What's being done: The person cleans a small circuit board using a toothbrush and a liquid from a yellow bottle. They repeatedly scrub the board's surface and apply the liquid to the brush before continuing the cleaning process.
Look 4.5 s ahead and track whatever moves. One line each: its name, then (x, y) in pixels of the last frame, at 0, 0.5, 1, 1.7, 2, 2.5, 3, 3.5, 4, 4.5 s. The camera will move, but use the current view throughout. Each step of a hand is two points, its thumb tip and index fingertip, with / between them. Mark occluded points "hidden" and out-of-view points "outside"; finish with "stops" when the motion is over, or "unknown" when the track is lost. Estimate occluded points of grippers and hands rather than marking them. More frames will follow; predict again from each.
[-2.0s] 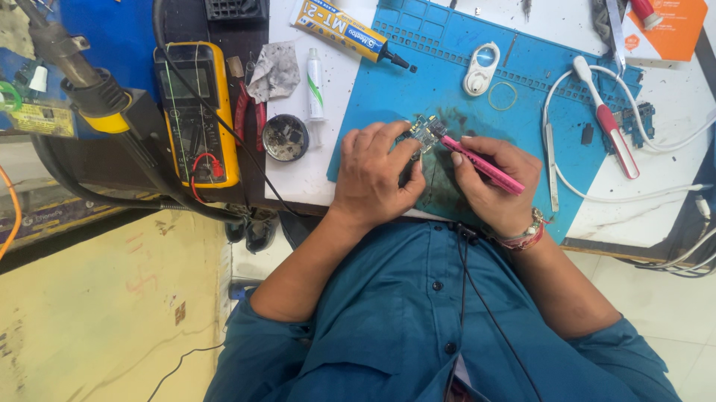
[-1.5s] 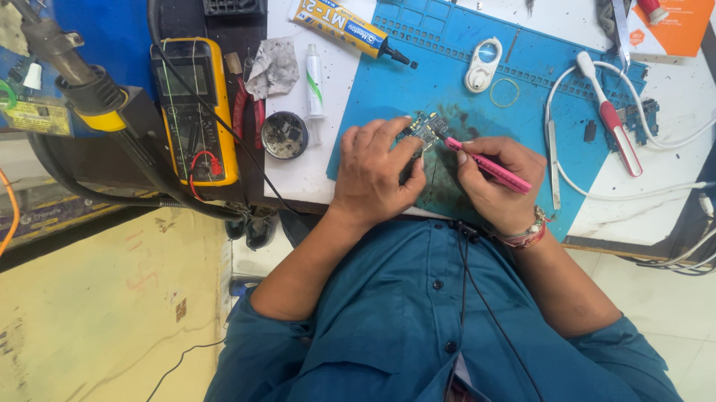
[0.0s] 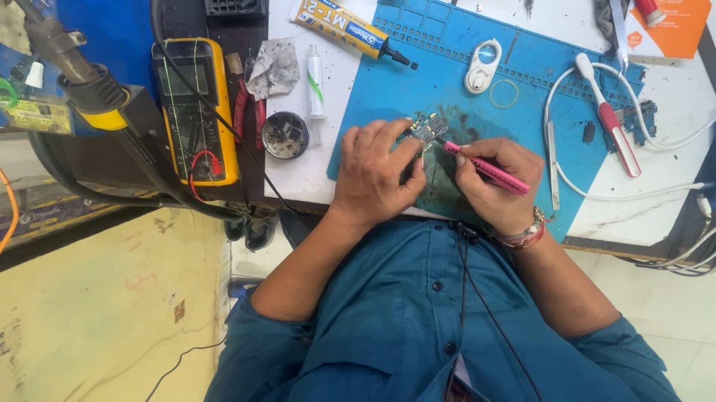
left hand: (419, 162)/(417, 144) (419, 163)/(417, 145) (419, 163)/(417, 145) (419, 162)/(418, 144) (419, 163)/(417, 145) (419, 163)/(418, 145) (420, 163)/(418, 145) (419, 164)/(418, 145) (419, 164)/(417, 145) (424, 172)/(418, 113)

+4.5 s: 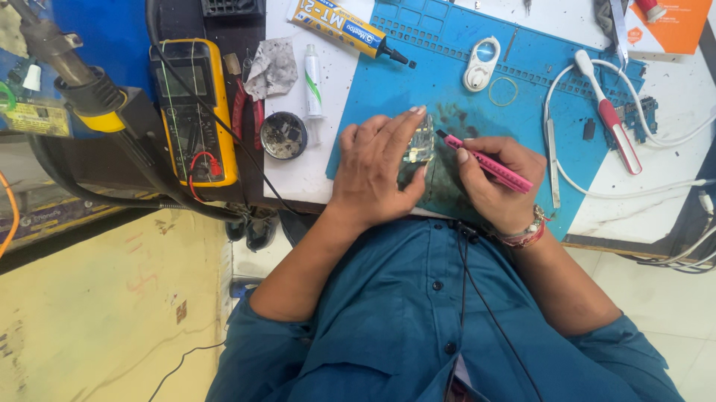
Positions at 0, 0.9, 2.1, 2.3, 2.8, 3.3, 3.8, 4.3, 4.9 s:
pink utility knife: (486, 161) (481, 163) (479, 161) (477, 160) (486, 159) (486, 159) (466, 161) stops
left hand: (424, 170)/(416, 111) (429, 162)/(414, 114) (430, 161)/(415, 115) (430, 161)/(415, 115) (419, 173)/(419, 115) (424, 156)/(415, 115) (421, 163)/(414, 141) stops
right hand: (462, 150)/(470, 143) (457, 152)/(462, 145) (458, 153)/(461, 144) (458, 153)/(461, 144) (467, 145)/(471, 138) (464, 146)/(471, 139) (441, 158)/(448, 143) stops

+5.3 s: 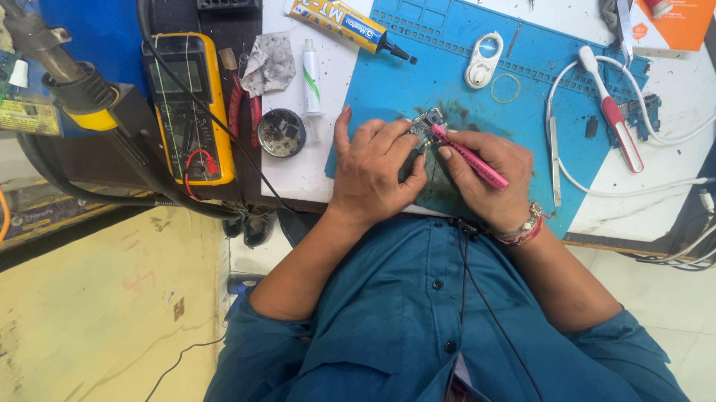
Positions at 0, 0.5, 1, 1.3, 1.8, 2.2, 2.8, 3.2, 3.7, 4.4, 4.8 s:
pink utility knife: (468, 155) (468, 153) (468, 154) (465, 154) (464, 154) (480, 169) (500, 159) (492, 153) (494, 150) (475, 156) (469, 155)
left hand: (422, 160)/(414, 139) (421, 160)/(414, 139) (421, 160)/(415, 139) (421, 160)/(414, 139) (421, 160)/(415, 139) (424, 169)/(425, 135) (411, 157)/(397, 156) (389, 133)/(372, 117) (425, 162)/(410, 115) (423, 151)/(410, 93) (418, 151)/(414, 93)
right hand: (442, 151)/(450, 136) (443, 150)/(451, 134) (444, 149)/(451, 134) (442, 150)/(449, 134) (442, 149)/(450, 133) (454, 165)/(456, 153) (477, 152)/(478, 144) (471, 142)/(475, 133) (469, 139)/(479, 126) (452, 147)/(458, 134) (445, 145)/(452, 131)

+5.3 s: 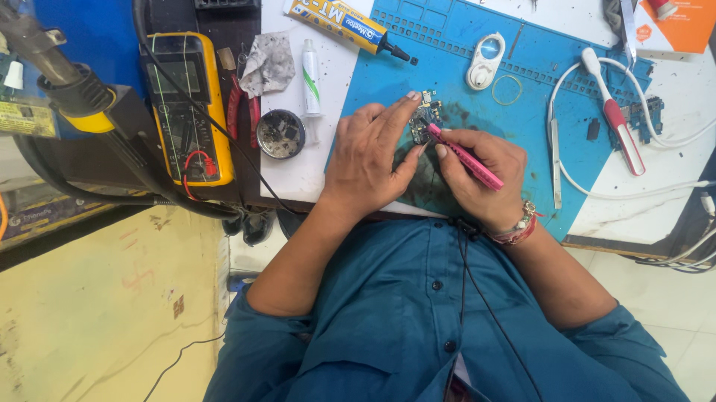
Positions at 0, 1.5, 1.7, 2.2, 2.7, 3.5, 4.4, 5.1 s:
left hand: (418, 153)/(414, 95) (413, 143)/(412, 122) stops

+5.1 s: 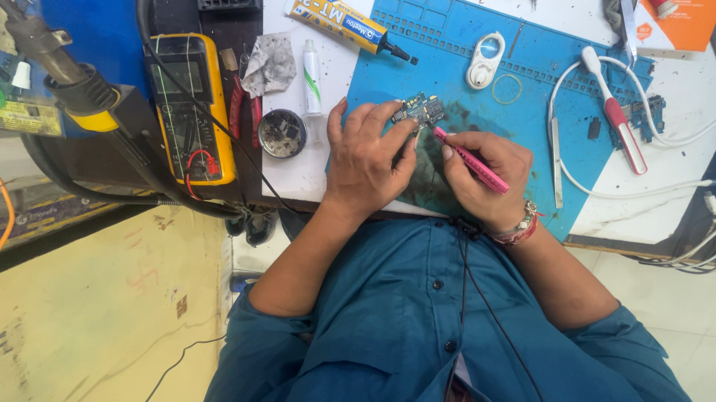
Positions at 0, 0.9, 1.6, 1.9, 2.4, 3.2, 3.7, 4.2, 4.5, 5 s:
left hand: (414, 144)/(411, 123) (414, 143)/(412, 123) (414, 143)/(412, 122) (414, 143)/(412, 123) (413, 144)/(413, 122) (421, 145)/(412, 104) (423, 145)/(417, 104) (422, 146)/(418, 120) stops

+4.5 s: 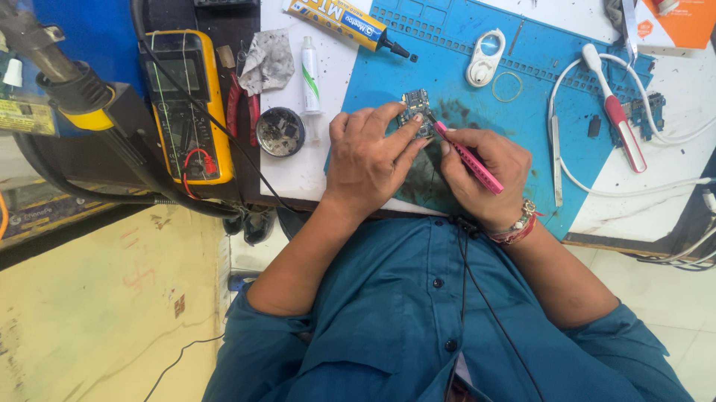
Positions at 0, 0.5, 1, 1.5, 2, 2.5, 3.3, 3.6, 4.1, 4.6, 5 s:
pink utility knife: (467, 155) (470, 152) (468, 153) (470, 153) (470, 157) (475, 169) outside (693, 102) stops
red and white toothbrush: (615, 107) (615, 107) (615, 107) (615, 107) (615, 107) (615, 107) (615, 107) (620, 105) (544, 137) (510, 127) (512, 125)
left hand: (422, 146)/(418, 120) (422, 146)/(418, 120) (422, 147)/(418, 121) (422, 146)/(418, 120) (422, 146)/(418, 120) (422, 149)/(421, 115) (433, 154)/(406, 151) (432, 141)/(403, 89) (424, 138)/(423, 104) (424, 143)/(424, 110) (426, 143)/(427, 91)
right hand: (446, 142)/(452, 133) (452, 142)/(457, 132) (451, 142)/(456, 135) (452, 142)/(457, 132) (450, 143)/(456, 133) (449, 155)/(453, 146) (671, 104)/(677, 102) (610, 94)/(617, 77) (509, 121)/(499, 111) (458, 122)/(455, 116) (455, 116)/(452, 109)

